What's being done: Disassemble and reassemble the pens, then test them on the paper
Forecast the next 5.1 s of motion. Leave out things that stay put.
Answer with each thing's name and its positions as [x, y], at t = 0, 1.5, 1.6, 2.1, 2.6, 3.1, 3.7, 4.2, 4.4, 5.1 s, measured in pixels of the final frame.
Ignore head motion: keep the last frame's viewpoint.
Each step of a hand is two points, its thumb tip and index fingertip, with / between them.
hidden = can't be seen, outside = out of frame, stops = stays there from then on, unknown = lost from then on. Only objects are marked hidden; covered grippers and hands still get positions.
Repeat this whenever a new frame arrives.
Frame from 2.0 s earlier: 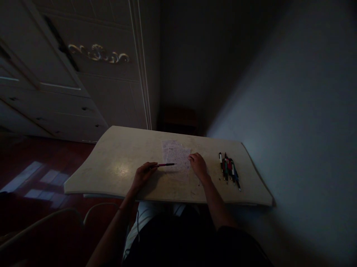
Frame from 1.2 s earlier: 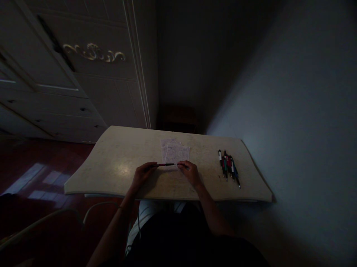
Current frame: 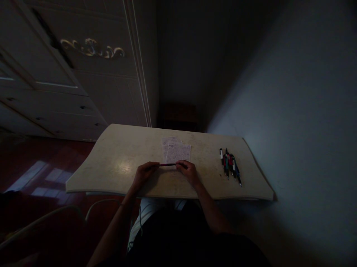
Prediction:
purple pen: [166, 165] [166, 164] [166, 164] [166, 165] [166, 166] [166, 166] [165, 167] [163, 164] [159, 163] [160, 155]
left hand: [158, 167]/[159, 165] [158, 167]/[158, 160] [158, 168]/[156, 156] [158, 168]/[158, 163] [159, 167]/[159, 166] [158, 166]/[159, 167] [158, 169]/[159, 168] [156, 166]/[156, 163] [153, 164]/[152, 163] [153, 141]/[156, 143]
right hand: [177, 166]/[176, 164] [179, 164]/[177, 164] [179, 164]/[177, 164] [179, 165]/[177, 164] [178, 165]/[176, 165] [178, 165]/[175, 165] [178, 166]/[174, 167] [174, 167]/[174, 164] [183, 166]/[186, 160] [195, 169]/[194, 166]

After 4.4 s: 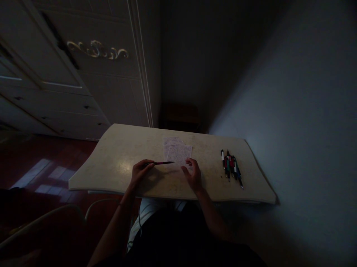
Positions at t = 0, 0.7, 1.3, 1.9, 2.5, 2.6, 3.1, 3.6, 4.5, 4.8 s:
purple pen: [160, 163] [161, 155] [168, 149] [171, 150] [178, 151] [178, 151] [198, 169] [214, 203] [200, 184] [193, 174]
left hand: [153, 164]/[152, 163] [154, 142]/[157, 143] [163, 137]/[169, 136] [165, 138]/[168, 138] [174, 144]/[176, 144] [172, 142]/[177, 143] [163, 144]/[173, 143] [161, 169]/[163, 167] [174, 186]/[175, 179] [175, 185]/[175, 180]
right hand: [183, 167]/[186, 160] [195, 170]/[194, 167] [195, 170]/[194, 168] [195, 167]/[195, 164] [181, 158]/[180, 161] [181, 159]/[181, 161] [189, 171]/[190, 171] [201, 204]/[201, 200] [191, 187]/[190, 181] [186, 175]/[185, 173]

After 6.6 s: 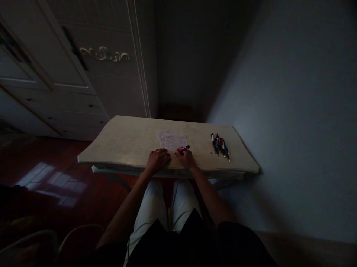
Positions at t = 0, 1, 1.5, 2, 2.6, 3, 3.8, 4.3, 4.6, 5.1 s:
purple pen: [182, 150] [183, 149] [183, 149] [184, 149] [191, 146] [188, 147] [186, 149] [187, 149] [186, 150] [189, 148]
right hand: [176, 152]/[175, 152] [177, 151]/[175, 152] [177, 151]/[176, 152] [178, 149]/[177, 150] [186, 144]/[184, 143] [182, 146]/[180, 147] [179, 152]/[179, 152] [181, 150]/[179, 151] [180, 151]/[178, 150] [182, 150]/[181, 151]

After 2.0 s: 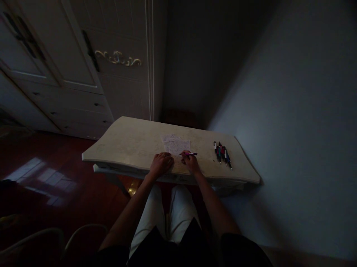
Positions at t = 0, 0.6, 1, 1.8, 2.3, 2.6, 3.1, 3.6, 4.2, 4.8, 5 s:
purple pen: [189, 154] [196, 152] [193, 152] [191, 154] [191, 154] [190, 155] [193, 154] stops
right hand: [183, 153]/[181, 154] [191, 149]/[188, 148] [187, 151]/[185, 152] [184, 157]/[183, 157] [186, 155]/[183, 155] [184, 155]/[182, 155] [187, 154]/[185, 156] stops

